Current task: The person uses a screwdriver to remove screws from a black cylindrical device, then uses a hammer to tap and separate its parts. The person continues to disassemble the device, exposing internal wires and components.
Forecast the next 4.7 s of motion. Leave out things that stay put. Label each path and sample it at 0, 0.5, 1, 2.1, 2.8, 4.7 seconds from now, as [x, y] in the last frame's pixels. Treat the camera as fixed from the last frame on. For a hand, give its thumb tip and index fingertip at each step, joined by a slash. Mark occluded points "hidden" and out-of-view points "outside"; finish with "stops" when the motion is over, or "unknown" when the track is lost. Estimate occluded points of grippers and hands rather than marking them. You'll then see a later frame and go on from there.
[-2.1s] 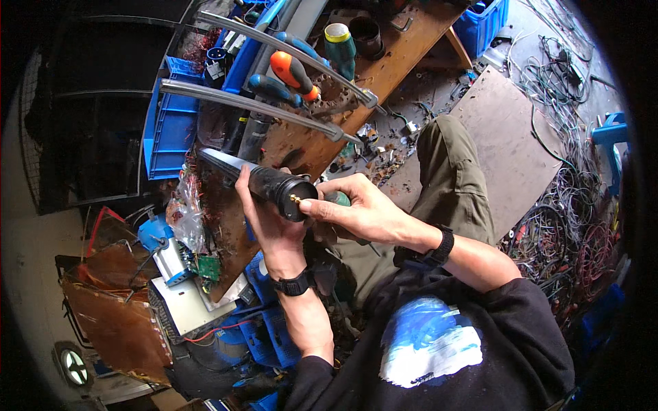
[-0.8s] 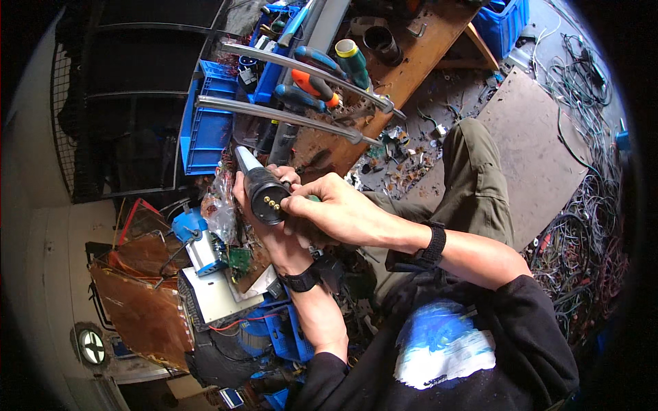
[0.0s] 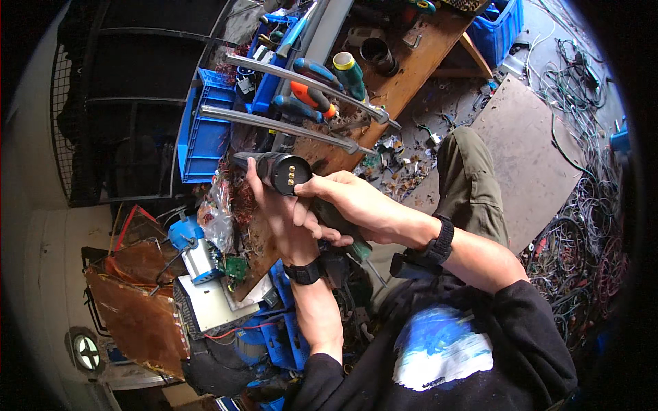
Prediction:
black and white LED tube light: [267, 167] [278, 170] [284, 170] [292, 177] [289, 185] [281, 248]
dark green electric screwdriver: [347, 236] [368, 201] [380, 204] [366, 173] [390, 177] hidden
left hand: [243, 178]/[285, 173] [320, 171]/[273, 157] [270, 167]/[299, 161] [288, 179]/[310, 166] [302, 191]/[301, 182] [254, 238]/[264, 239]
right hand: [301, 185]/[299, 221] [340, 180]/[337, 185] [342, 179]/[336, 174] [407, 120]/[411, 130] [357, 195]/[365, 167] [411, 253]/[402, 215]

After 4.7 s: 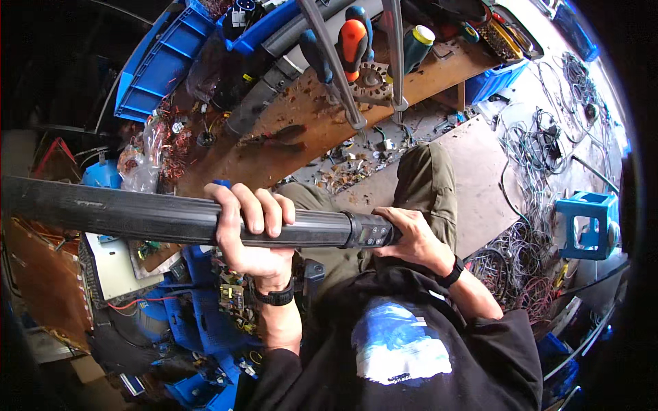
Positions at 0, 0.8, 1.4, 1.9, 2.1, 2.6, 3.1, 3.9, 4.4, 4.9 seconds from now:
black and white LED tube light: [236, 221] [202, 281] [261, 272] [270, 279] [263, 280] [289, 263] [295, 252] [215, 308] [216, 316] [230, 304]
dark green electric screwdriver: hidden [463, 186] [474, 95] hidden hidden hidden hidden hidden hidden hidden
left hand: [219, 201]/[231, 205] [191, 280]/[188, 276] [217, 289]/[202, 277] [226, 295]/[209, 282] [227, 295]/[210, 279] [225, 291]/[209, 280] [232, 268]/[222, 265] [235, 284]/[232, 283] [240, 287]/[233, 291] [262, 272]/[249, 266]
right hand: [373, 252]/[373, 210] [458, 179]/[456, 176] [470, 114]/[481, 90] [440, 53]/[423, 29] [450, 69]/[427, 38] [453, 74]/[447, 63] [533, 161]/[535, 153] [511, 114]/[508, 105] outside outside

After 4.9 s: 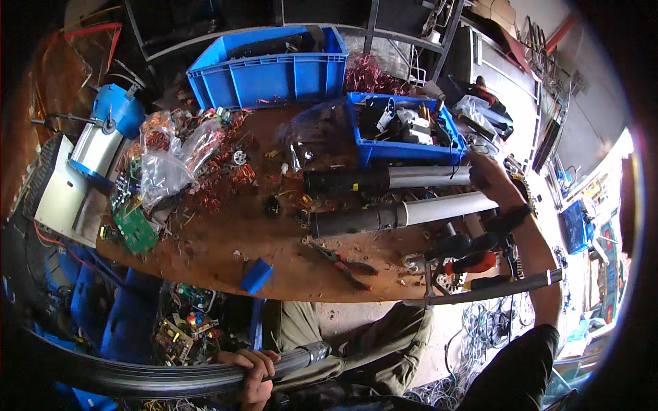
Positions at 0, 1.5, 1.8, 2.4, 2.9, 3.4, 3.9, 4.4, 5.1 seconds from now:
black and white LED tube light: [211, 378] [572, 315] [568, 323] [565, 315] [572, 317] [567, 316] [541, 340] [533, 361] [517, 410]
claw hammer with blue grip: hidden [502, 383] [493, 384] [483, 385] hidden [502, 399] [518, 395] [511, 401] [526, 388]
left hand: [257, 363]/[251, 355] [570, 335]/[570, 329] [567, 339]/[565, 336] [560, 335]/[565, 327] [571, 332]/[571, 329] [568, 330]/[568, 327] [569, 342]/[563, 341] [565, 351]/[563, 350] unknown
right hand: [469, 170]/[467, 158] [487, 394]/[482, 395] [480, 395]/[472, 399] [466, 398]/[463, 402] outside [488, 401]/outside [516, 402]/[510, 384] [502, 405]/[487, 404] [514, 396]/[497, 401]

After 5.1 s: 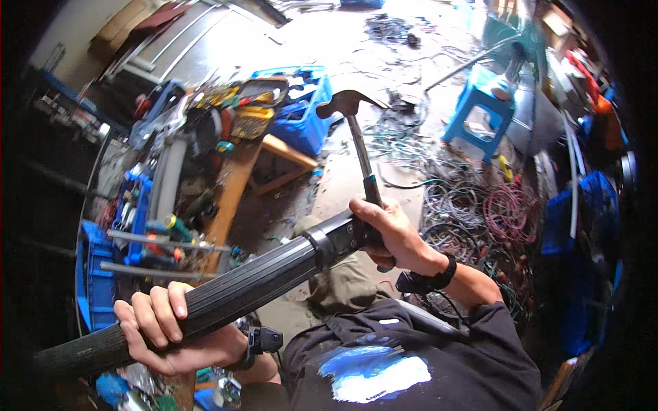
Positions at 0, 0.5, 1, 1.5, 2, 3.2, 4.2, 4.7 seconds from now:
black and white LED tube light: [226, 296] [195, 369] [197, 409] [195, 393] [195, 388] [201, 397] stops
claw hammer with blue grip: [365, 170] [232, 259] [171, 348] [181, 330] [183, 324] [185, 334] [190, 326] [186, 327]
left hand: [119, 322]/[138, 331] [147, 406]/outside outside [176, 403]/[181, 406] [175, 399]/[183, 404] [179, 402]/[187, 407] [179, 401]/[185, 406] [183, 403]/[177, 397]
right hand: [353, 204]/[356, 226] [239, 344]/[218, 307] outside/[179, 398] [214, 401]/[181, 374] [211, 397]/[177, 362] [210, 395]/[182, 381] [197, 378]/[187, 375] [196, 385]/[183, 376]

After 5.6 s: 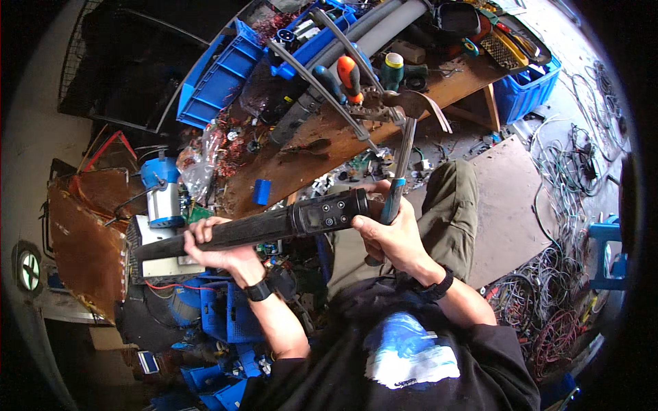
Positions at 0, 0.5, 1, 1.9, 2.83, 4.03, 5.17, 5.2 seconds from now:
black and white LED tube light: [257, 228] [251, 237] [245, 252] [262, 252] [286, 246] [327, 257] [325, 221] [324, 220]
claw hammer with blue grip: [400, 170] [405, 169] [407, 177] [415, 184] [427, 198] [462, 200] [520, 200] [519, 204]
left hand: [185, 229]/[194, 238] [172, 244]/[184, 247] [174, 258]/[185, 255] [194, 268]/[196, 260] [238, 244]/[237, 235] [285, 295]/[264, 275] [306, 216]/[300, 206] [312, 213]/[308, 203]
right hand: [353, 220]/[355, 192] [368, 212]/[364, 190] [376, 208]/[373, 200] [385, 209]/[381, 201] [415, 205]/[402, 214] [449, 205]/[440, 185] [508, 211]/[500, 210] [511, 214]/[502, 216]

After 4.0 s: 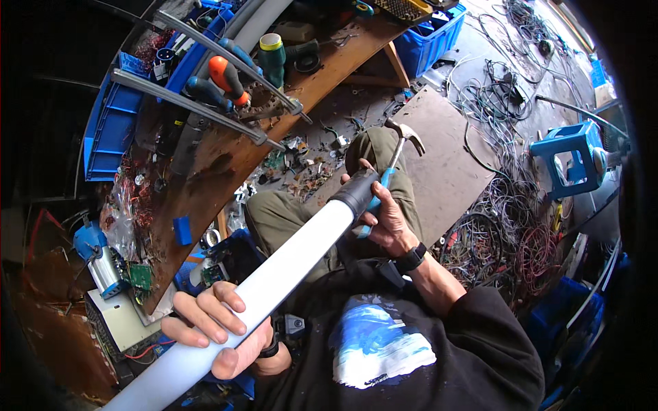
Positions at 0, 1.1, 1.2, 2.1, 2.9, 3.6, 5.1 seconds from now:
black and white LED tube light: [262, 290] [251, 242] [250, 241] [440, 118] [469, 189] [464, 193] [456, 189]
claw hammer with blue grip: [390, 170] [453, 148] [453, 152] [542, 177] [554, 177] [529, 144] [519, 164]
left hand: [231, 358]/[203, 339] [217, 261]/[210, 249] [222, 256]/[217, 242] [462, 147]/[442, 84] [479, 201]/[473, 181] [477, 203]/[473, 182] [473, 195]/[470, 174]
right hand: [378, 181]/[361, 161] [444, 163]/[434, 165] [448, 165]/[438, 170] [519, 183]/[519, 187] [547, 170]/[542, 186] [521, 129]/[508, 157] [501, 146]/[499, 173]

